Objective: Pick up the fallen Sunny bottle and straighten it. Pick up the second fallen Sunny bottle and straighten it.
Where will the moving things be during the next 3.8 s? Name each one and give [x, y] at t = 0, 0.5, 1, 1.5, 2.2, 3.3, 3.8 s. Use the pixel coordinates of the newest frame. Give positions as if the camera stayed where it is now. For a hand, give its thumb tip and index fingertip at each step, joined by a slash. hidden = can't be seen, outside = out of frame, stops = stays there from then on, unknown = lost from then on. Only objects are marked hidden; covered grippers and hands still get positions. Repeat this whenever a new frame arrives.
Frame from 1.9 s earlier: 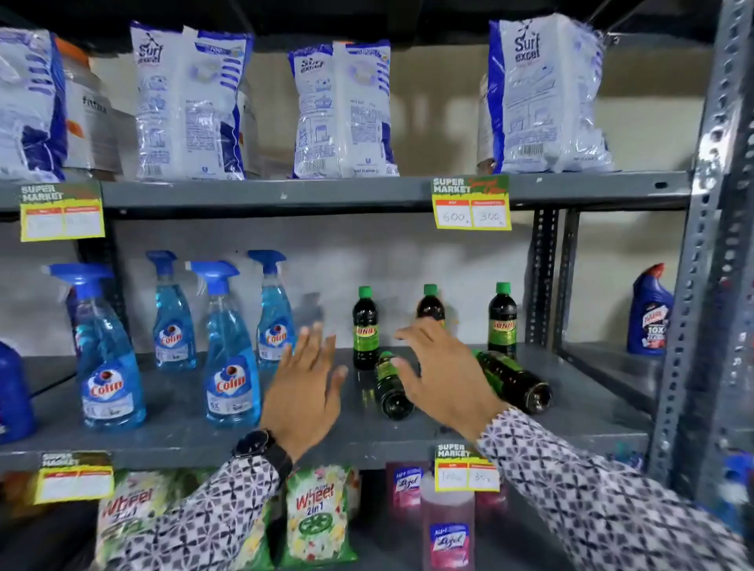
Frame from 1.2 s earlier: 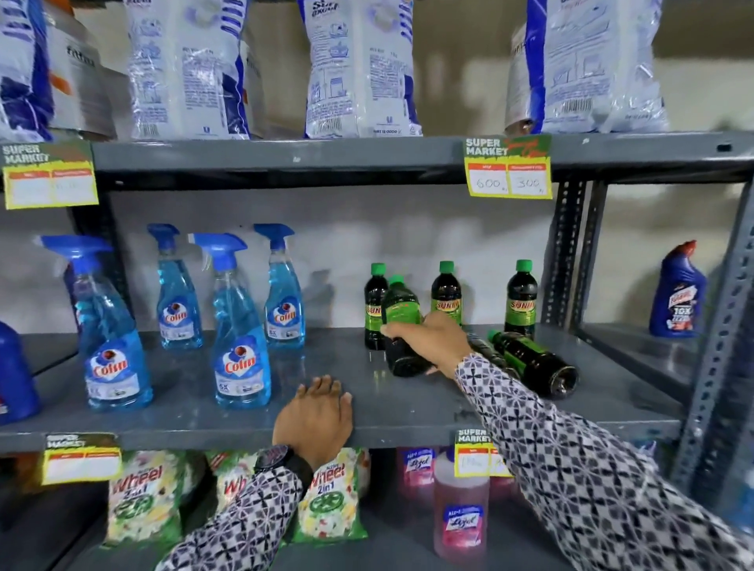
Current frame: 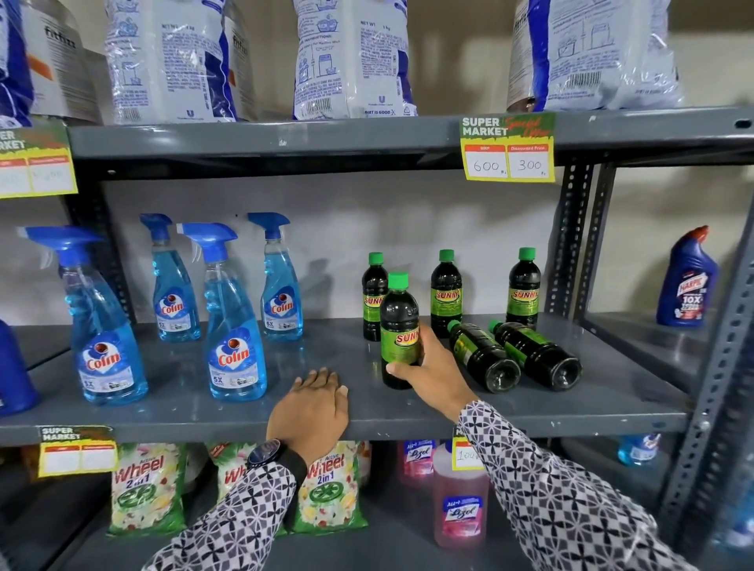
dark Sunny bottle with green cap: [399, 333] [396, 337] [398, 351] stops
dark Sunny bottle with green cap: [483, 356] [483, 356] [483, 356] [485, 358] [476, 304] [474, 330] [475, 331]
left hand: [341, 389]/[334, 372] [339, 389]/[333, 374] [340, 391]/[334, 376] [365, 384]/[360, 366] stops
right hand: [386, 370]/[401, 328] [381, 375]/[404, 335] [381, 395]/[405, 346] [469, 330]/[496, 332] [457, 308]/[479, 302] [441, 361]/[467, 328] [450, 349]/[470, 325]

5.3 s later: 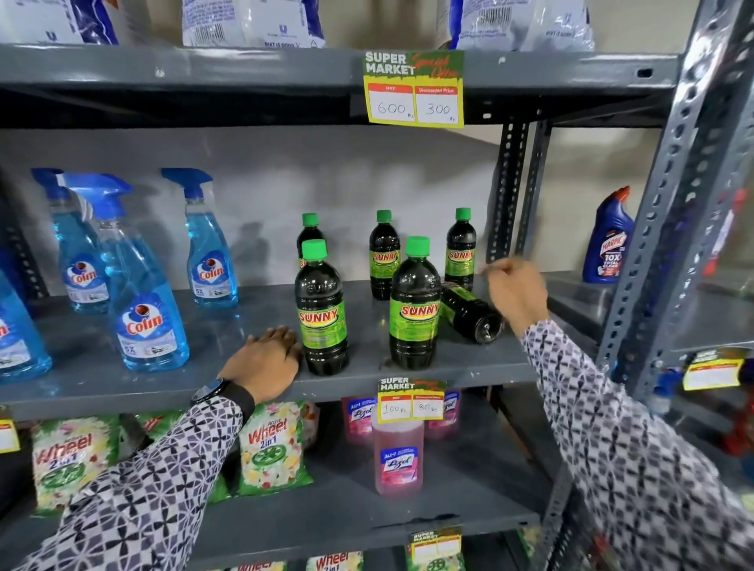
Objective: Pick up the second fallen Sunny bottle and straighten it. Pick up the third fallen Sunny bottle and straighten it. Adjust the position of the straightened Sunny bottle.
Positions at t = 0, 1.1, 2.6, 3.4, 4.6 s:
dark Sunny bottle with green cap: [320, 310] [320, 310] [320, 310] [320, 310] [305, 311]
dark Sunny bottle with green cap: [468, 312] [472, 281] [487, 291] [502, 299] [502, 300]
left hand: [297, 344]/[297, 328] [297, 345]/[301, 329] [296, 346]/[299, 328] [285, 346]/[296, 327] [289, 360]/[280, 313]
right hand: [484, 270]/[486, 275] [449, 290]/[489, 287] [465, 325]/[492, 295] [496, 335]/[527, 308] [320, 353]/[326, 310]

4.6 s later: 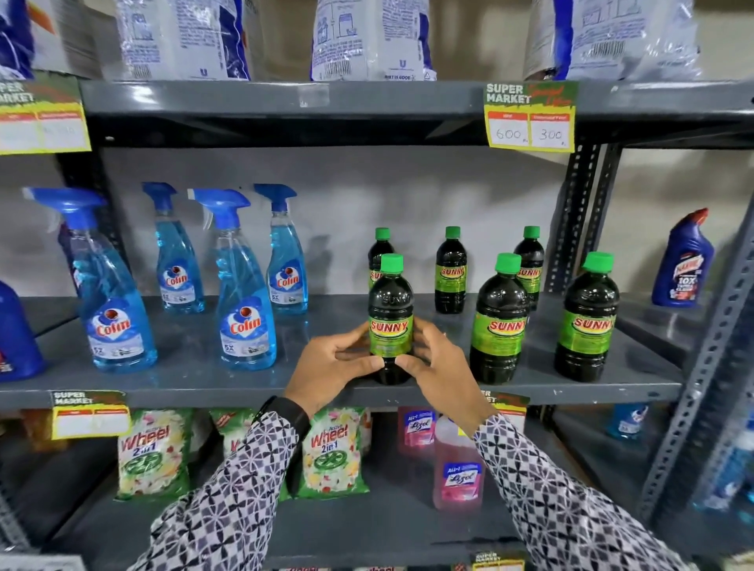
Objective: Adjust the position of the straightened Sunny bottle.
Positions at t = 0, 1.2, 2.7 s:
left hand: [381, 366]/[371, 321] [488, 362]/[474, 310] [605, 360]/[580, 319]
right hand: [404, 361]/[408, 320] [496, 368]/[507, 324] [609, 367]/[613, 317]

